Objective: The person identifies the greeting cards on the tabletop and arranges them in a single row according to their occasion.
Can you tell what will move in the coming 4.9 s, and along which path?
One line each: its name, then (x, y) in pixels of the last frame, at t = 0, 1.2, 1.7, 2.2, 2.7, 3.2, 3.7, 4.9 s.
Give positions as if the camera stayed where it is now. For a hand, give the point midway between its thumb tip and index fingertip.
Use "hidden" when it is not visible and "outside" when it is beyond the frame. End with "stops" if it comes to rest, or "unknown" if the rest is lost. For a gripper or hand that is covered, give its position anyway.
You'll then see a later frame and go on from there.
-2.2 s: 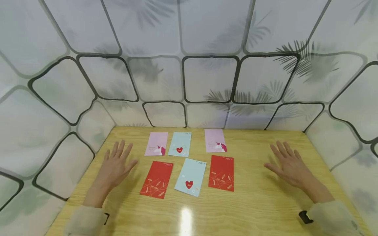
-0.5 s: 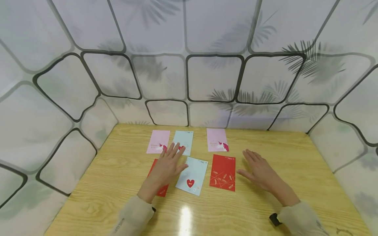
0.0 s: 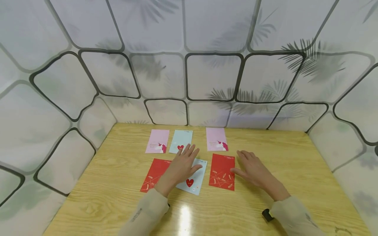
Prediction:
red greeting card with gold pattern: (223, 172) (223, 172) (223, 172) (223, 172) (223, 172) (233, 171) (252, 165) (280, 169)
left hand: (200, 157) (214, 160) (215, 160) (216, 159) (217, 158) (225, 153) (240, 147) (265, 151)
right hand: (234, 161) (228, 166) (228, 166) (228, 165) (231, 160) (241, 154) (258, 147) (282, 150)

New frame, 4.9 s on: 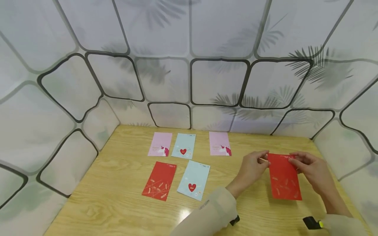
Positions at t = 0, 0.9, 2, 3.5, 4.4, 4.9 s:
red greeting card with gold pattern: (285, 177) (282, 188) (284, 189) stops
left hand: (269, 157) (263, 174) (266, 174) (255, 165) (199, 149) (171, 151)
right hand: (287, 157) (284, 169) (286, 171) (292, 168) (281, 155) (267, 153)

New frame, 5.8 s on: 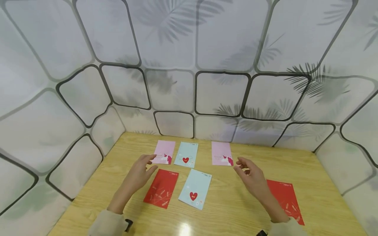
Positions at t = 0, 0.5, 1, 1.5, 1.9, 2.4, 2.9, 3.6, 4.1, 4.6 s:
red greeting card with gold pattern: (161, 189) (161, 189) (161, 189) (161, 189) (161, 189) (161, 189) (161, 189) (162, 188) (162, 186) (164, 177)
left hand: (157, 161) (155, 165) (157, 166) (158, 167) (160, 169) (161, 169) (162, 171) (162, 172) (161, 170) (161, 159)
right hand: (235, 162) (213, 162) (195, 166) (182, 169) (180, 171) (178, 172) (176, 174) (174, 177) (174, 173) (175, 165)

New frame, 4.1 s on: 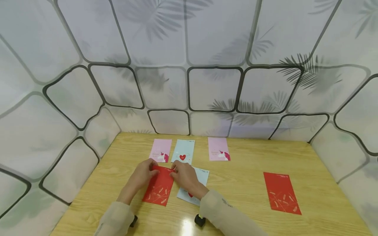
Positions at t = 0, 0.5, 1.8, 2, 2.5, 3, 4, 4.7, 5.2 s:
red greeting card with gold pattern: (159, 186) (159, 177) (205, 171) (213, 171) (230, 171) (243, 174) (249, 185) stops
left hand: (158, 169) (157, 158) (199, 148) (207, 148) (222, 148) (234, 151) (238, 163) (240, 168) (238, 167)
right hand: (171, 172) (172, 163) (217, 153) (225, 153) (240, 152) (251, 155) (253, 166) (255, 170) (253, 170)

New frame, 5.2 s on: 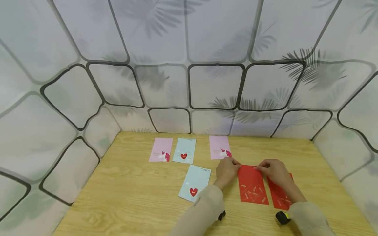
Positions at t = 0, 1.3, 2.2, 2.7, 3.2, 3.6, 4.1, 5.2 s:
left hand: (240, 166) (238, 167) (238, 169) (238, 169) (238, 170) (237, 168) (227, 161) (189, 160)
right hand: (255, 168) (257, 170) (259, 171) (259, 171) (259, 172) (258, 170) (253, 167) (225, 169)

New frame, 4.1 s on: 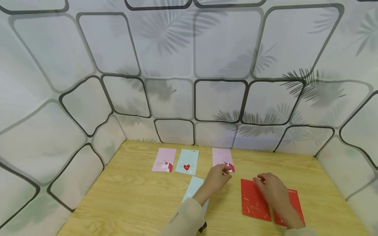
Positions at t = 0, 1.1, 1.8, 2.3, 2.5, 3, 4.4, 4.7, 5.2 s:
light blue card with red heart: (194, 192) (194, 192) (194, 192) (196, 197) (196, 196) (199, 200) (234, 179) (234, 180) (228, 185)
left hand: (230, 173) (192, 170) (192, 178) (193, 181) (193, 182) (194, 182) (225, 159) (225, 159) (219, 165)
right hand: (255, 180) (228, 180) (213, 185) (208, 188) (207, 188) (209, 186) (242, 161) (242, 162) (235, 168)

